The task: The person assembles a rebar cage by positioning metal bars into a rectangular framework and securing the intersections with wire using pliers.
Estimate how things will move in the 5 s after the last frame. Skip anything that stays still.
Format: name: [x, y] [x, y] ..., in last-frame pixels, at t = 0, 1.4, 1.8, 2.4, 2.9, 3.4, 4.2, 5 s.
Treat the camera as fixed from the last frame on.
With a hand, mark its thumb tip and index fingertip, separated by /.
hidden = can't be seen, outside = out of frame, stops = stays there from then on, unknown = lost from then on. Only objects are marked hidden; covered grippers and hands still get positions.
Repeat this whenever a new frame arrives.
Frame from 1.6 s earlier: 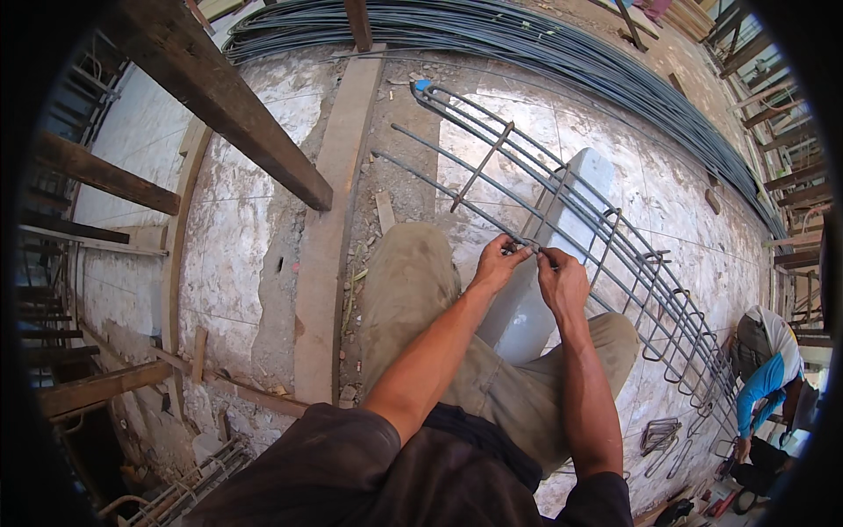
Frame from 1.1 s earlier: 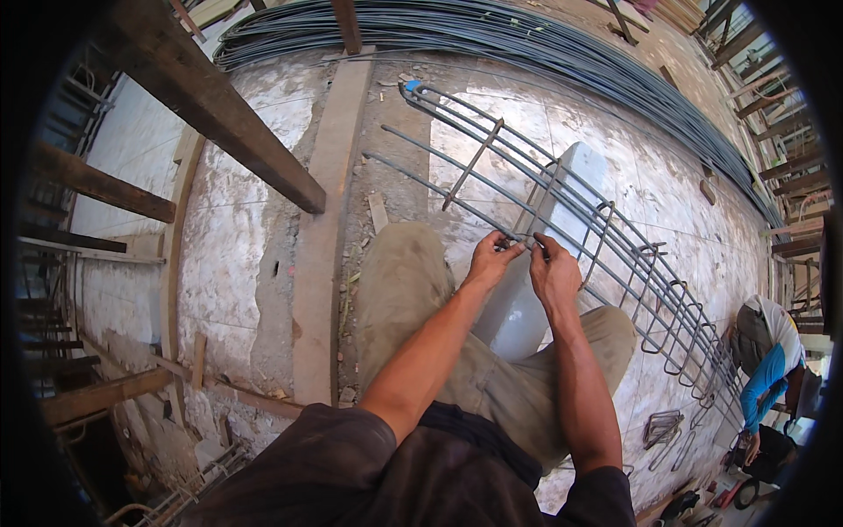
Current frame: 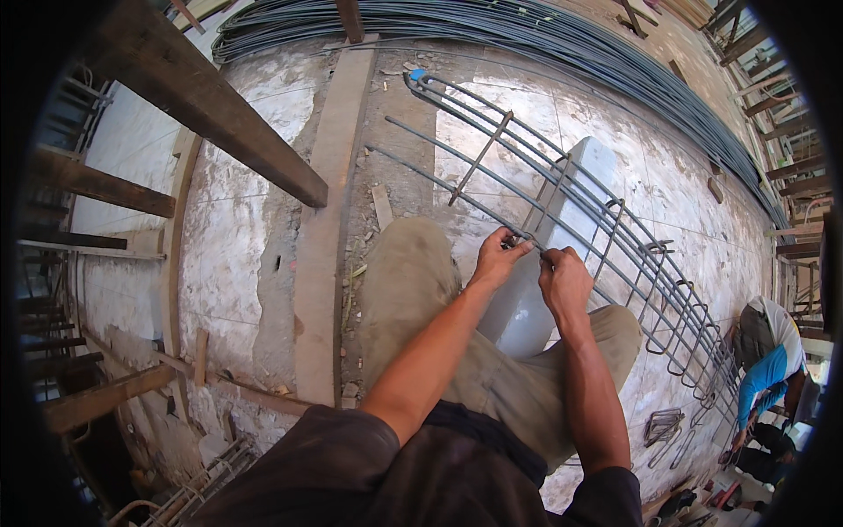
left hand: [532, 244]/[525, 238] [533, 243]/[524, 237] [531, 242]/[521, 240] [531, 242]/[521, 237] [532, 242]/[524, 237] [531, 243]/[521, 237] [478, 212]/[462, 231] [467, 246]/[457, 236]
right hand: [546, 262]/[547, 255] [541, 248]/[545, 249] [540, 249]/[543, 246] [539, 249]/[542, 246] [538, 248]/[543, 248] [540, 248]/[544, 248] [640, 303]/[639, 302] [542, 401]/[553, 409]

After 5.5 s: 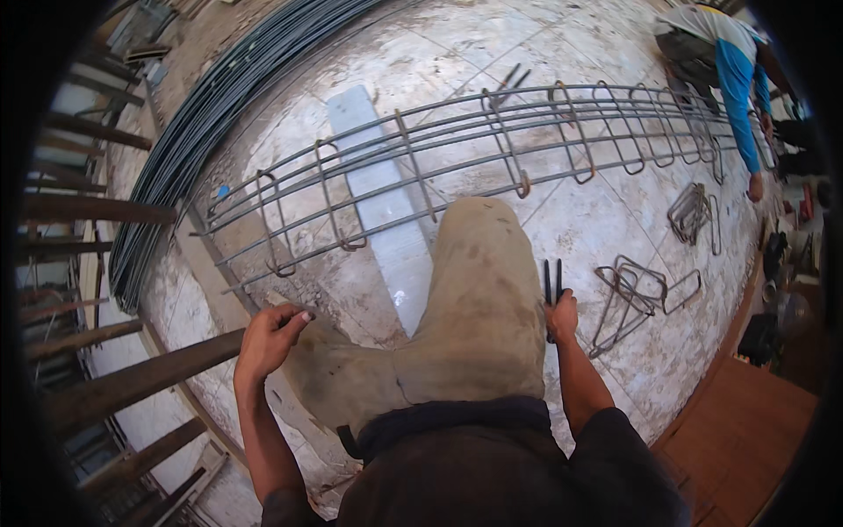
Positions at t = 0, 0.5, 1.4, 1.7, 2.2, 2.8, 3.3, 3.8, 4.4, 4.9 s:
black pliers with orange bands: [553, 295] [533, 285] [310, 319] [310, 310] [296, 312] [333, 300] [331, 282] [312, 246] [320, 286] [333, 272]
left hand: [306, 313]/[306, 318] [310, 303]/[355, 283] [254, 284]/[264, 288] [268, 271]/[279, 275] [267, 271]/[275, 277] [269, 271]/[277, 279] [269, 271]/[276, 275] stops
right hand: [548, 304]/[566, 295] [515, 289]/[511, 282] [307, 346]/[315, 339] [309, 337]/[319, 331] [289, 331]/[305, 320] [340, 319]/[338, 300] [350, 289]/[336, 269] [329, 235]/[325, 234] [314, 304]/[330, 287] [338, 285]/[343, 272]

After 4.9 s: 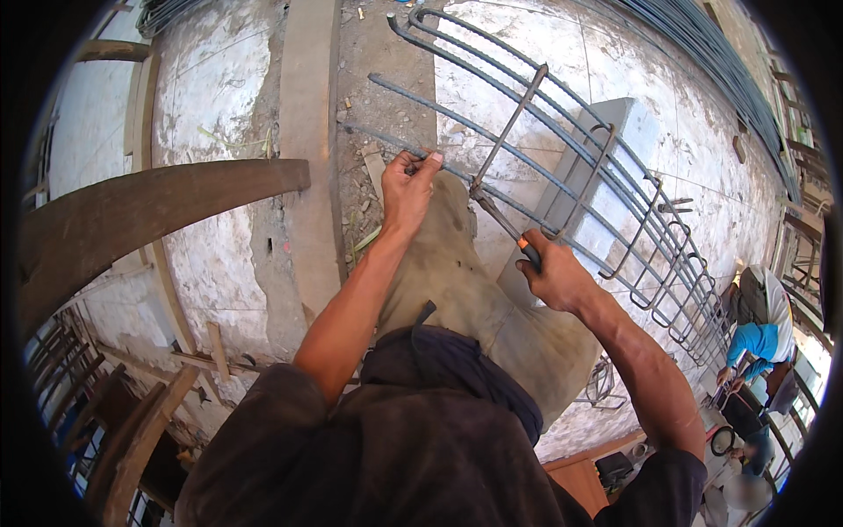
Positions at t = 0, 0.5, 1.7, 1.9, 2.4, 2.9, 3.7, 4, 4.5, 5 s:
black pliers with orange bands: [520, 241] [550, 284] [610, 65] [608, 63] [607, 59] [592, 47] [595, 130] [605, 112] [599, 45] [593, 46]
left hand: [438, 154]/[434, 158] [443, 157]/[438, 158] [510, 142]/[505, 131] [510, 143]/[505, 131] [509, 146]/[504, 131] [508, 145]/[504, 131] [508, 152]/[504, 143] [507, 147]/[502, 137] stops
right hand: [523, 263]/[525, 247] [562, 306]/[567, 284] [628, 63]/[600, 61] [627, 62]/[600, 60] [625, 55]/[596, 52] [610, 43]/[578, 42] [604, 140]/[609, 144] [618, 117]/[610, 107] [615, 35]/[585, 36] [610, 28]/[573, 35]

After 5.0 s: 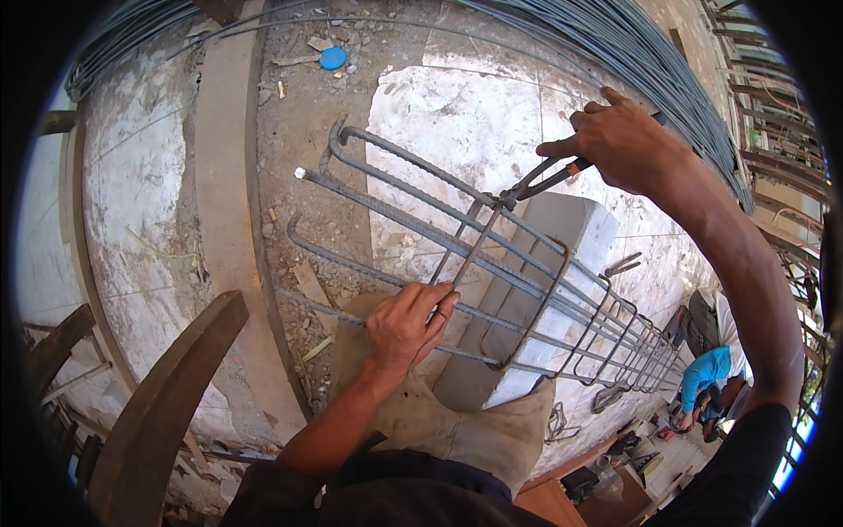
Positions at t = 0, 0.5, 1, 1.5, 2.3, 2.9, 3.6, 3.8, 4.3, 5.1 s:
black pliers with orange bands: [564, 163] [541, 279] [580, 221] [569, 175] [524, 302] [555, 226] [518, 335] [554, 233] [520, 159] [506, 146]
left hand: [449, 299]/[446, 286] [450, 298]/[446, 289] [452, 295]/[447, 284] [450, 297]/[447, 287] [451, 296]/[448, 287] [495, 192]/[507, 182] [468, 223]/[486, 211] [468, 224]/[477, 212] [464, 220]/[474, 212] [472, 228]/[480, 210]
right hand: [591, 138]/[542, 145] [542, 290]/[553, 293] [598, 231]/[577, 202] [587, 161]/[542, 158] [519, 314]/[524, 321] [528, 231]/[527, 234] [498, 342]/[497, 342] [521, 246]/[531, 247] [498, 193]/[508, 185] [489, 183]/[502, 180]

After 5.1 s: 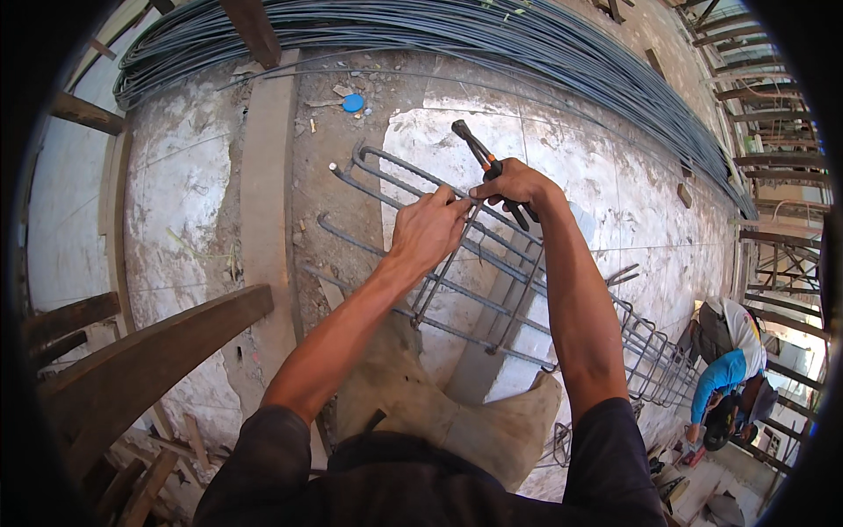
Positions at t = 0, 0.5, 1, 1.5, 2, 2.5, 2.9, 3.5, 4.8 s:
black pliers with orange bands: [489, 162] [469, 161] [491, 167] [550, 153] [515, 173] [509, 187] [492, 182] stops
left hand: [461, 220]/[468, 207] [374, 267]/[375, 248] [325, 300]/[310, 284] [305, 290]/[304, 275] [307, 298]/[310, 289] stops
right hand: [477, 191]/[488, 190] [480, 196]/[485, 191] [485, 200]/[487, 188] [533, 158]/[534, 162] [504, 189]/[522, 185] [510, 189]/[526, 177] [455, 250]/[475, 261] [462, 257]/[467, 261] [454, 254]/[461, 257]

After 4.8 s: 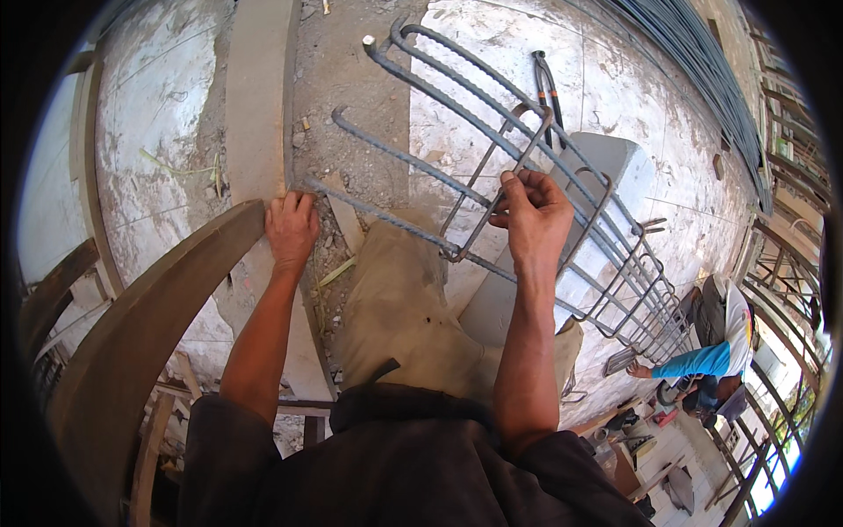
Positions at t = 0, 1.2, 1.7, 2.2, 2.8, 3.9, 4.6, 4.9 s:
right hand: [507, 176]/[511, 179] [458, 267]/[464, 263] [457, 264]/[456, 263] [476, 244]/[478, 245] [493, 222]/[490, 225] [473, 220]/[474, 218] [458, 264]/[465, 251] [446, 281]/[456, 268]

